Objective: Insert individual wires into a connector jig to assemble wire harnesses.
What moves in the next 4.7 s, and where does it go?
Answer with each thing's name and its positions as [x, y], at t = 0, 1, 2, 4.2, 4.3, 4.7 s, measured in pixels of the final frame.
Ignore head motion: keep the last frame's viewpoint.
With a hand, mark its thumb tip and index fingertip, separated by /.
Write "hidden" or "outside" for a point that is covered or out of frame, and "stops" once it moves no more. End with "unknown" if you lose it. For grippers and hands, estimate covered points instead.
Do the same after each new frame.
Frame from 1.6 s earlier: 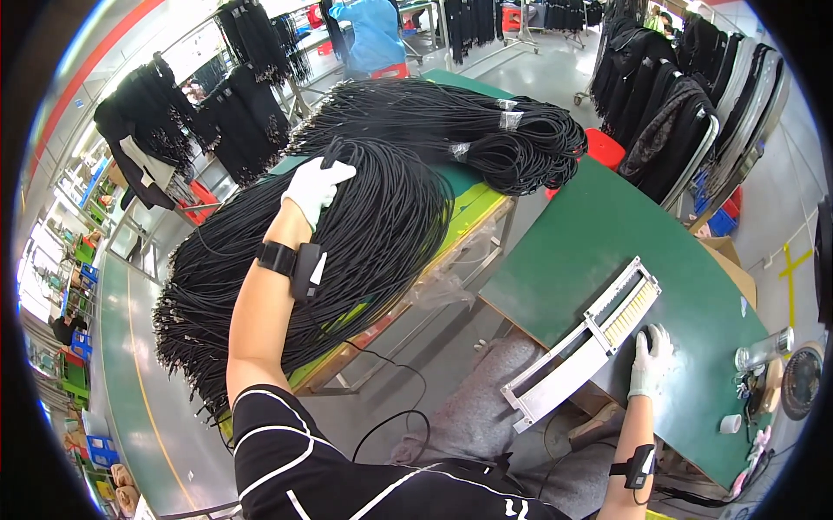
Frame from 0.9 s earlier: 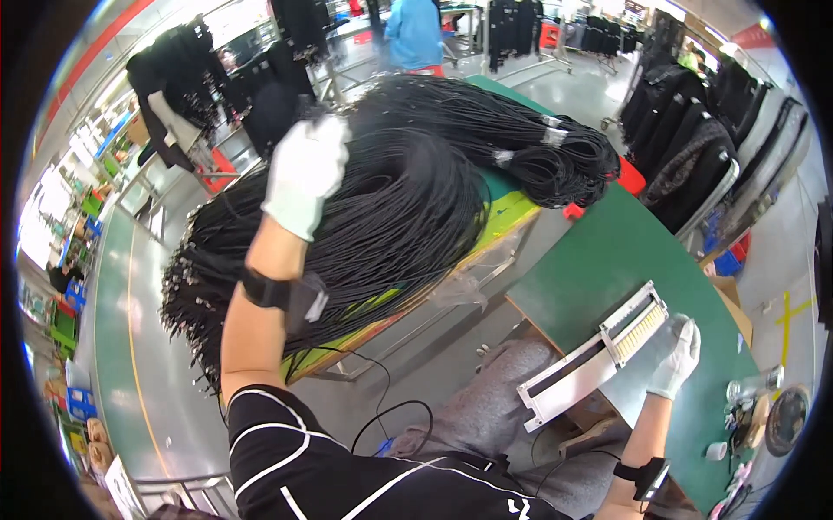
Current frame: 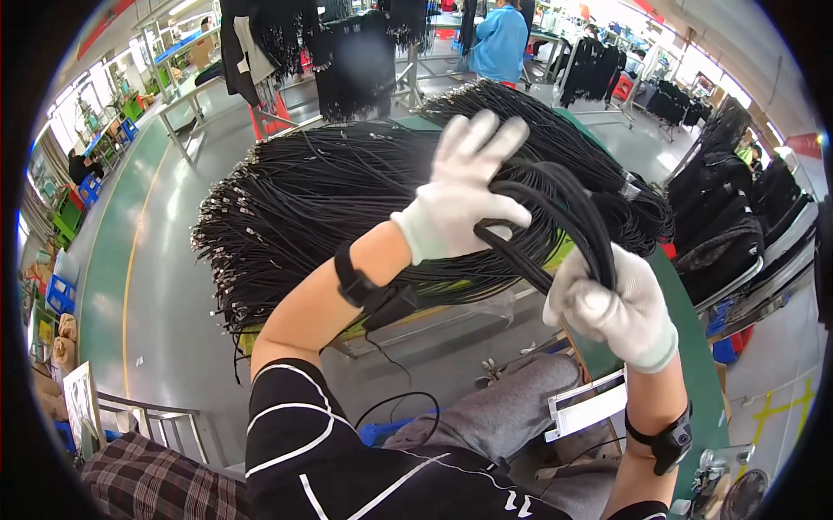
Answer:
bundle of black cables: [573, 221] [504, 210] [639, 457] [665, 458] [666, 457] [671, 453]
metal connector jig: [599, 403] [599, 403] [599, 403] [614, 376] [614, 376] [617, 385]
left hand: [501, 217]/[514, 209] [275, 78]/[281, 66] [635, 330]/[643, 337] [599, 360]/[629, 347] [599, 362]/[629, 349] [602, 371]/[634, 351]
right hand: [589, 261]/[569, 290] [711, 303]/[693, 312] outside [655, 405]/[667, 396] [657, 404]/[669, 396] [636, 402]/[642, 396]

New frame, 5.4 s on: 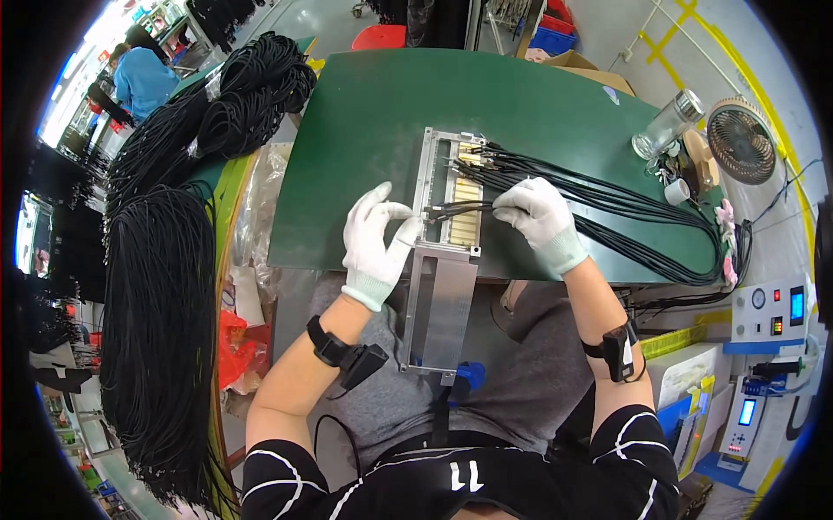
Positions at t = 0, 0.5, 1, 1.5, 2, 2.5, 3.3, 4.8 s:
left hand: [418, 230]/[408, 212] [443, 246]/[428, 246] [419, 229]/[407, 235] [409, 221]/[410, 217] [411, 223]/[413, 218] [459, 257]/[457, 235] [434, 233]/[422, 230] [432, 229]/[428, 237]
right hand: [499, 214]/[501, 206] [461, 263]/[466, 247] [479, 241]/[485, 230] [488, 237]/[491, 231] [485, 237]/[485, 230] [490, 215]/[494, 205] [461, 251]/[461, 235] [449, 252]/[453, 237]

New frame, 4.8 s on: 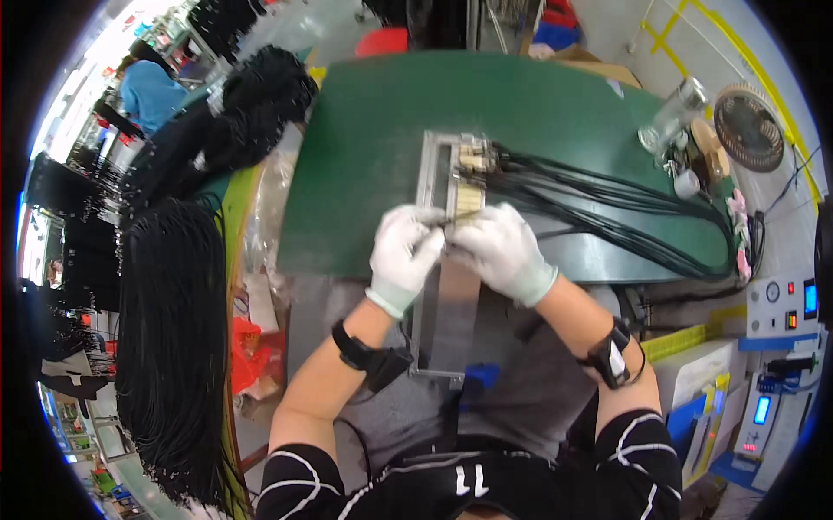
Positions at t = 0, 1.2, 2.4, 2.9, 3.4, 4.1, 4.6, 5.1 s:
left hand: [439, 237]/[436, 244] [442, 234]/[438, 239] [432, 228]/[431, 223] [460, 250]/[449, 229] [440, 234]/[427, 237] [415, 217]/[414, 216] [466, 249]/[465, 227] [448, 225]/[434, 225]
right hand: [457, 259]/[460, 244] [458, 250]/[457, 237] [487, 240]/[490, 234] [497, 220]/[503, 210] [473, 245]/[476, 230] [501, 229]/[505, 228] [499, 216]/[505, 211] [482, 228]/[485, 217]

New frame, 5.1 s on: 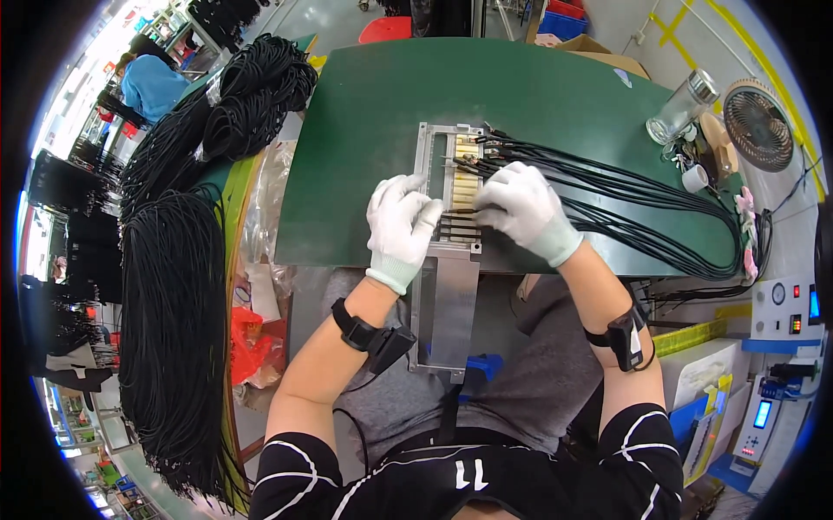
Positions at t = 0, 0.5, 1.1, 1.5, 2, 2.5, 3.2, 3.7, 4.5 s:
left hand: [444, 211]/[430, 211] [422, 203]/[414, 206] [412, 196]/[412, 197] [429, 204]/[432, 195] [457, 225]/[456, 205] [433, 191]/[422, 195] [422, 190]/[413, 190] [416, 189]/[416, 186] [431, 187]/[422, 187]
right hand: [480, 214]/[482, 202] [482, 214]/[485, 207] [489, 211]/[492, 205] [487, 218]/[490, 212] [500, 187]/[505, 183] [501, 195]/[503, 185] [483, 203]/[488, 196] [487, 199]/[491, 191] [494, 187]/[500, 178]

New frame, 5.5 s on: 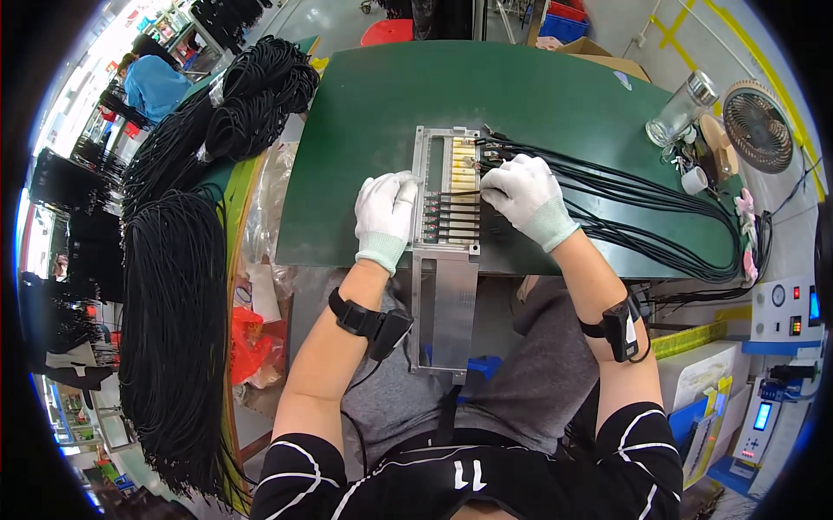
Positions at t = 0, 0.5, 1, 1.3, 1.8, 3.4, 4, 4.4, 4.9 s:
bundle of black cables: [609, 208] [611, 208] [628, 218] [615, 205] [615, 205] [615, 205] [615, 205] [615, 205] [635, 219]
metal connector jig: [445, 247] [445, 247] [445, 247] [445, 247] [445, 247] [445, 247] [445, 247] [445, 247] [471, 259]
left hand: [412, 183]/[413, 185] [456, 216]/[459, 197] [473, 197]/[460, 187] [446, 183]/[436, 183] [429, 176]/[429, 171] [432, 169]/[427, 164] [427, 169]/[428, 165] [455, 180]/[455, 168] [473, 208]/[474, 195]
right hand: [486, 194]/[488, 187] [497, 182]/[503, 174] [513, 190]/[514, 181] [483, 192]/[482, 178] [503, 180]/[504, 175] [504, 178]/[503, 170] [508, 176]/[510, 169] [505, 178]/[507, 171] [532, 165]/[535, 160]

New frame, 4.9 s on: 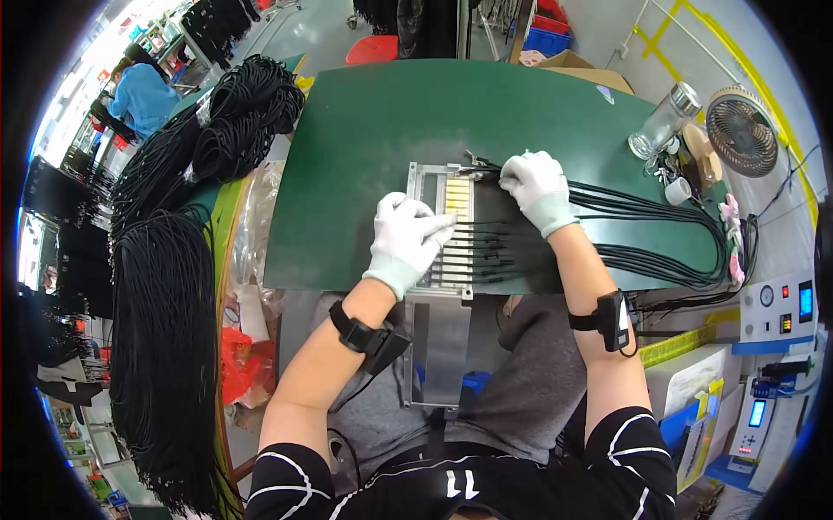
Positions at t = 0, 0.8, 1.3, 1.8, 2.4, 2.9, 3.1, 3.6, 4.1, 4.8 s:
bundle of black cables: [609, 231] [581, 226] [581, 226] [581, 226] [582, 223] [580, 217] [579, 223] [579, 223] [579, 223] [599, 222]
left hand: [443, 229]/[445, 215] [446, 200]/[435, 197] [401, 195]/[405, 187] [404, 199]/[408, 190] [437, 225]/[438, 214] [426, 218]/[424, 203] [426, 201]/[418, 194] [400, 192]/[394, 186] [413, 198]/[414, 187] [445, 206]/[440, 194]
right hand: [504, 181]/[507, 175] [505, 195]/[502, 190] [472, 202]/[471, 195] [467, 205]/[466, 198] [485, 178]/[488, 170] [468, 184]/[466, 176] [455, 202]/[452, 191] [464, 201]/[462, 194] [468, 197]/[465, 187] [488, 168]/[493, 160]

